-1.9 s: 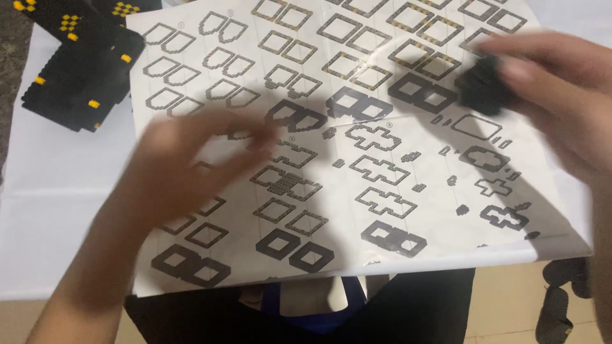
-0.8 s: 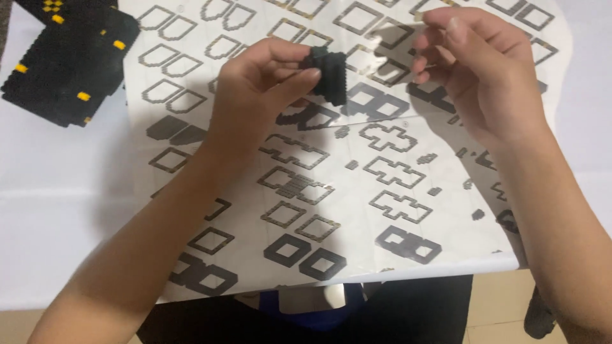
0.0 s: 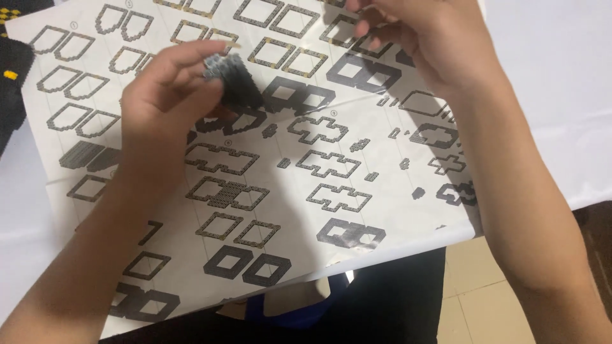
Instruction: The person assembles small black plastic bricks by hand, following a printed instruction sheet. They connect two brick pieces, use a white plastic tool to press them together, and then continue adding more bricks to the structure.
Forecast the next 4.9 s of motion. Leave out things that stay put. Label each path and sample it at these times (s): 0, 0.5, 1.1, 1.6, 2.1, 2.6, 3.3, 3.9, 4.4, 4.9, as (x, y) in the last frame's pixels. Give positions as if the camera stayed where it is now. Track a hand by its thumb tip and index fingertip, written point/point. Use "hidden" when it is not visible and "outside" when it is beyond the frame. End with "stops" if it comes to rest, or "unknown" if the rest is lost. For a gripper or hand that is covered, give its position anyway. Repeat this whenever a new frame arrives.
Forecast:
longer black brick assembly: (237, 84) (228, 78) (241, 87) (222, 88) (253, 96) (272, 91) (279, 99) (280, 104) stops
left hand: (218, 87)/(222, 51) (206, 79)/(213, 52) (221, 86)/(224, 60) (200, 76)/(226, 57) (233, 103)/(246, 79) (259, 122)/(256, 83) (275, 131)/(264, 87) (280, 137)/(270, 94) (279, 135)/(272, 82) (281, 136)/(272, 64)
right hand: outside outside (369, 2)/outside (365, 11)/(359, 8) (328, 54)/(317, 45) (306, 93)/(285, 67) (307, 81)/(292, 55) (297, 88)/(281, 60) (303, 77)/(288, 48) (310, 68)/(292, 43)

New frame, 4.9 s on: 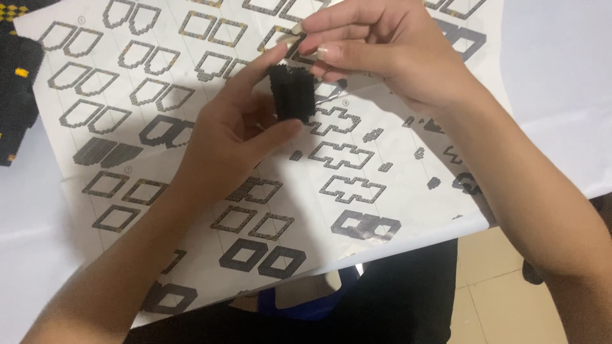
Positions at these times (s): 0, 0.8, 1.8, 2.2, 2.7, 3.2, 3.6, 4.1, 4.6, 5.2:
longer black brick assembly: (292, 93) (293, 97) (278, 90) (278, 89) (283, 92) (283, 84) (283, 74) (300, 43) (269, 71) (263, 74)
left hand: (296, 126)/(285, 52) (278, 106)/(284, 56) (267, 101)/(272, 58) (263, 100)/(269, 55) (269, 106)/(275, 60) (283, 114)/(264, 38) (269, 97)/(249, 19) (244, 81)/(245, 45) (276, 101)/(257, 56) (267, 90)/(248, 59)
right hand: (324, 54)/(305, 29) (332, 54)/(309, 30) (317, 119)/(284, 58) (313, 120)/(279, 55) (315, 115)/(284, 63) (314, 84)/(288, 53) (309, 84)/(281, 44) (323, 56)/(299, 22) (299, 92)/(283, 53) (288, 100)/(281, 56)

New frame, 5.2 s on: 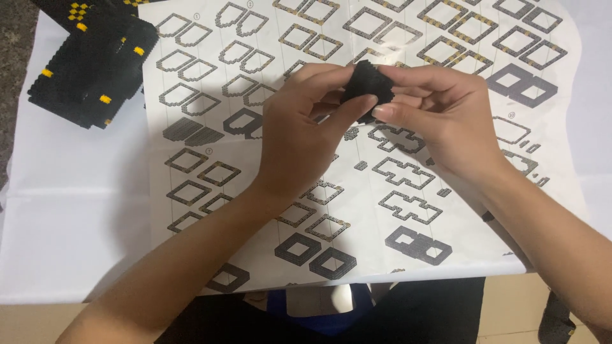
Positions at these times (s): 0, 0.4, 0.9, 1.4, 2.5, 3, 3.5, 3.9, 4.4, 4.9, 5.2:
longer black brick assembly: (365, 86) (361, 83) (374, 72) (384, 80) (380, 80) (336, 75) (343, 85) (337, 84) (337, 92) (330, 87) (331, 86)
shorter black brick assembly: hidden hidden hidden hidden (405, 77) (407, 67) (403, 73) (400, 76) (423, 68) (435, 63) (424, 66)
left hand: (369, 100)/(360, 71) (364, 93)/(362, 69) (368, 83)/(371, 53) (376, 89)/(379, 65) (385, 97)/(374, 70) (353, 79)/(345, 66) (357, 83)/(349, 67) (346, 75)/(347, 68) (354, 87)/(346, 71) (359, 106)/(348, 66) (359, 105)/(349, 68)
right hand: (377, 113)/(382, 73) (373, 108)/(378, 72) (388, 97)/(389, 57) (416, 93)/(396, 59) (425, 72)/(398, 57) (427, 51)/(391, 50) (423, 54)/(388, 58) (421, 52)/(384, 68) (435, 44)/(400, 54) (446, 42)/(417, 49) (437, 58)/(415, 42)

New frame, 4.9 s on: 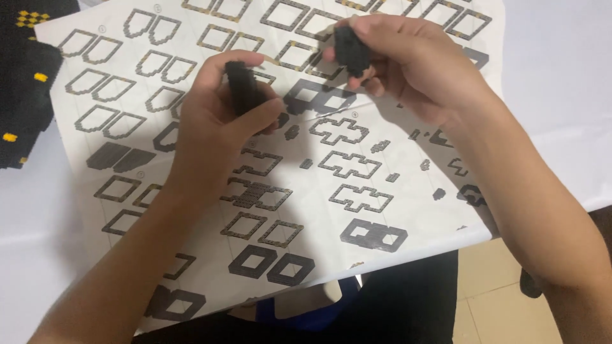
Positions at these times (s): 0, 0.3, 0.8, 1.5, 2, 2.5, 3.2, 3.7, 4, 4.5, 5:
longer black brick assembly: (246, 91) (247, 89) (249, 91) (239, 93) (239, 96) (253, 87) (264, 90) (259, 84) (261, 86) (260, 82) (261, 79)
shorter black brick assembly: (351, 51) (340, 55) (333, 64) (328, 69) (324, 75) (326, 79) (331, 73) (391, 16) (395, 14) (391, 15) (388, 18)
left hand: (280, 107)/(261, 65) (281, 105)/(264, 67) (282, 105)/(266, 68) (269, 99)/(262, 73) (262, 94)/(263, 74) (255, 87)/(261, 52) (268, 94)/(266, 71) (264, 86)/(263, 66) (265, 88)/(266, 70) (279, 105)/(261, 62) (274, 95)/(261, 60)
right hand: (354, 27)/(332, 37) (349, 45)/(328, 31) (344, 61)/(323, 44) (341, 65)/(322, 44) (340, 73)/(323, 49) (338, 73)/(318, 53) (343, 68)/(322, 51) (418, 13)/(430, 11) (420, 8)/(436, 15) (416, 7)/(428, 14) (408, 10)/(416, 3)

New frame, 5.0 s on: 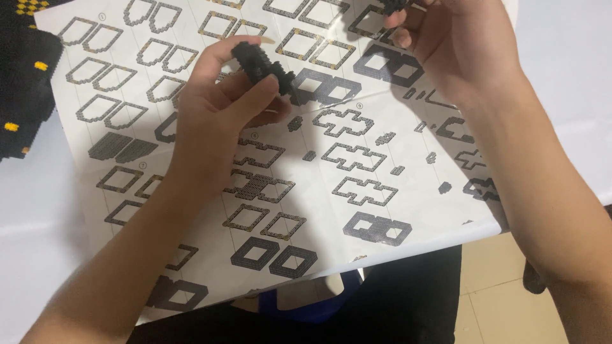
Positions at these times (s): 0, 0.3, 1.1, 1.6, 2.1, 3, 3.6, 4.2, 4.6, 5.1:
longer black brick assembly: (262, 69) (265, 70) (266, 72) (266, 68) (251, 56) (279, 82) (292, 88) (296, 95) stops
shorter black brick assembly: (394, 6) (390, 6) (390, 8) (392, 10) (375, 18) (315, 91) (311, 95) (313, 98) stops
left hand: (275, 85)/(262, 49) (278, 88)/(265, 46) (274, 81)/(268, 50) (267, 79)/(257, 23) (239, 65)/(247, 18) (274, 97)/(269, 54) (285, 109)/(276, 67) (290, 115)/(285, 73) (287, 115)/(281, 71) (284, 115)/(277, 72)
right hand: outside outside outside (413, 7)/outside (391, 13)/(412, 9) (329, 99)/(300, 63) (331, 106)/(307, 68) (330, 109)/(306, 72) stops

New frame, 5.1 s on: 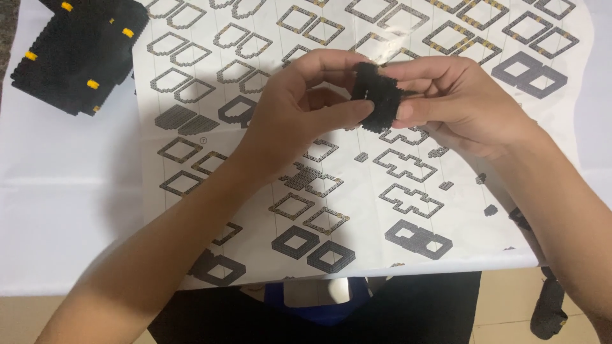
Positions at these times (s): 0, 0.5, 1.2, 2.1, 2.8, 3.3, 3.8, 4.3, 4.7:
longer black brick assembly: (370, 95) (370, 97) (371, 104) (386, 102) (389, 104) (392, 104) (388, 106) (386, 106) (364, 95)
shorter black brick assembly: (387, 101) (387, 104) (386, 108) (398, 112) (402, 112) (403, 114) (400, 117) (398, 116) (395, 107)
left hand: (367, 111)/(366, 69) (369, 111)/(367, 69) (384, 126)/(376, 82) (384, 141)/(377, 77) (386, 137)/(383, 82) (385, 135)/(383, 80) (388, 131)/(386, 80) (380, 123)/(379, 80) (363, 107)/(370, 66)
right hand: (399, 116)/(378, 78) (398, 114)/(379, 77) (391, 113)/(372, 90) (400, 95)/(385, 80) (401, 95)/(390, 88) (401, 95)/(392, 92) (397, 101)/(391, 91) (399, 93)/(382, 92) (401, 95)/(384, 90)

